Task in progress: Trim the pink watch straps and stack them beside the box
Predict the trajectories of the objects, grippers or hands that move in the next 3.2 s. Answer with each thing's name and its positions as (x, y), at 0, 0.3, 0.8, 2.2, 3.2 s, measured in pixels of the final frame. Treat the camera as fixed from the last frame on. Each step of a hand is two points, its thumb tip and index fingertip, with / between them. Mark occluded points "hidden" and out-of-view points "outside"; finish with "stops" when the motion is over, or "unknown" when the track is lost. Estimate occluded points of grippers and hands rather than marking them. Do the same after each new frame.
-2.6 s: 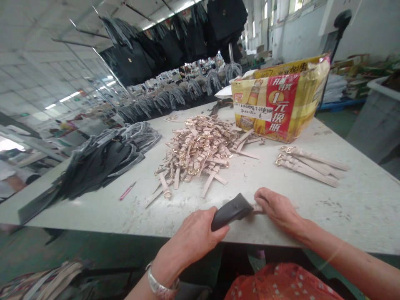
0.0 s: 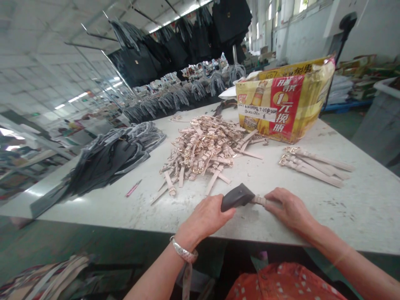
black electric trimmer: (236, 197) (236, 200) (218, 197) (251, 211) (245, 199)
pink strap with gold buckle: (267, 203) (269, 204) (248, 254) (275, 208) (271, 207)
left hand: (232, 210)/(224, 209) (232, 212)/(224, 212) (216, 209)/(209, 210) (244, 227)/(235, 220) (240, 211)/(232, 209)
right hand: (267, 204)/(265, 203) (266, 206)/(265, 203) (254, 246)/(256, 250) (268, 204)/(265, 210) (271, 210)/(263, 207)

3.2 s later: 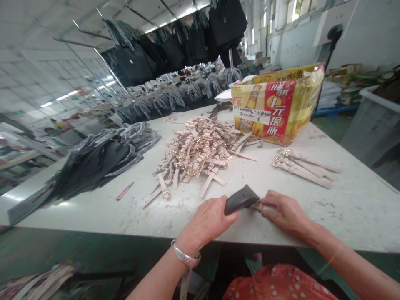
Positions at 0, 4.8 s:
black electric trimmer: (240, 201) (117, 194)
left hand: (235, 213)/(228, 212) (115, 205)/(113, 207)

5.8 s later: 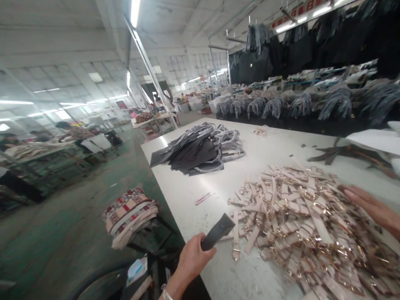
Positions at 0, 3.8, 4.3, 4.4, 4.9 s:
black electric trimmer: (217, 232) hidden hidden hidden (226, 229)
large pile of pink straps: (306, 229) (315, 243) (302, 241) (301, 228) (304, 220)
right hand: (345, 193)/(339, 187) (375, 282)/(370, 224) outside/(341, 260) (326, 282)/(331, 246) (338, 296)/(347, 259)

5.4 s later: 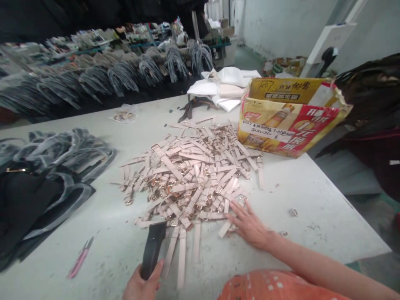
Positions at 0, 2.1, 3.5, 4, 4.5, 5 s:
black electric trimmer: (152, 250) (202, 281) (230, 260) (238, 258) (231, 265) (235, 251)
large pile of pink straps: (194, 175) (203, 173) stops
pink strap with gold buckle: hidden (241, 212) (254, 247) (257, 244) (253, 243) (254, 241)
left hand: (161, 260)/(154, 268) outside (236, 283)/(222, 276) (242, 283)/(232, 282) (235, 292)/(225, 294) (237, 272)/(228, 273)
right hand: (236, 228)/(225, 215) (246, 204)/(242, 204) (254, 250)/(248, 244) (253, 248)/(250, 242) (252, 246)/(250, 241) (251, 243)/(251, 241)

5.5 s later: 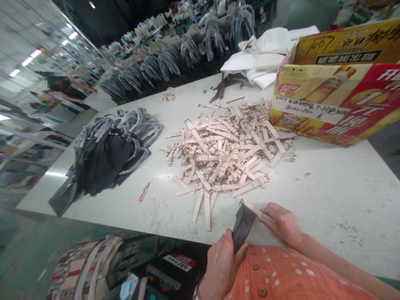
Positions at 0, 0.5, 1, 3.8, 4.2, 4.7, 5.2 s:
black electric trimmer: (242, 227) (239, 206) (240, 224) (241, 229) (243, 227) (246, 225) (243, 217)
left hand: (242, 244)/(233, 239) (239, 220)/(232, 219) (237, 240)/(230, 238) (246, 249)/(241, 242) (245, 247)/(236, 245) (247, 241)/(238, 240) (242, 234)/(236, 234)
right hand: (261, 217)/(261, 215) (262, 215)/(263, 215) (269, 218)/(267, 214) (257, 213)/(254, 206) (263, 210)/(264, 211) stops

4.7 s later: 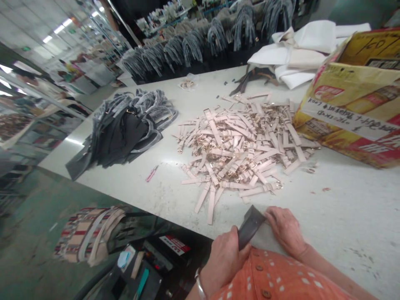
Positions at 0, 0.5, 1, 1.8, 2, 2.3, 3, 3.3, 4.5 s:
black electric trimmer: (250, 227) (248, 219) (251, 218) (248, 212) (243, 220) (249, 224) (235, 222) (238, 224) (241, 226)
pink strap with gold buckle: (272, 219) (270, 221) (272, 219) (271, 222) (273, 223) (275, 225) (364, 204) stops
pink strap with gold buckle: (259, 189) (259, 189) (259, 189) (259, 189) (259, 189) (259, 189) (259, 189) (258, 189) (273, 220)
left hand: (249, 244)/(239, 240) (245, 235)/(237, 234) (249, 232)/(241, 230) (246, 227)/(238, 225) (241, 235)/(232, 233) (245, 239)/(237, 236) (233, 239)/(226, 238) (236, 240)/(229, 239) (240, 242)/(231, 240)
right hand: (268, 215)/(268, 218) (269, 215)/(269, 216) (269, 217)/(268, 215) (269, 224)/(267, 215) (272, 225)/(269, 213) (270, 225)/(269, 221) (336, 202)/(332, 192) (259, 198)/(255, 189) (281, 229)/(274, 222)

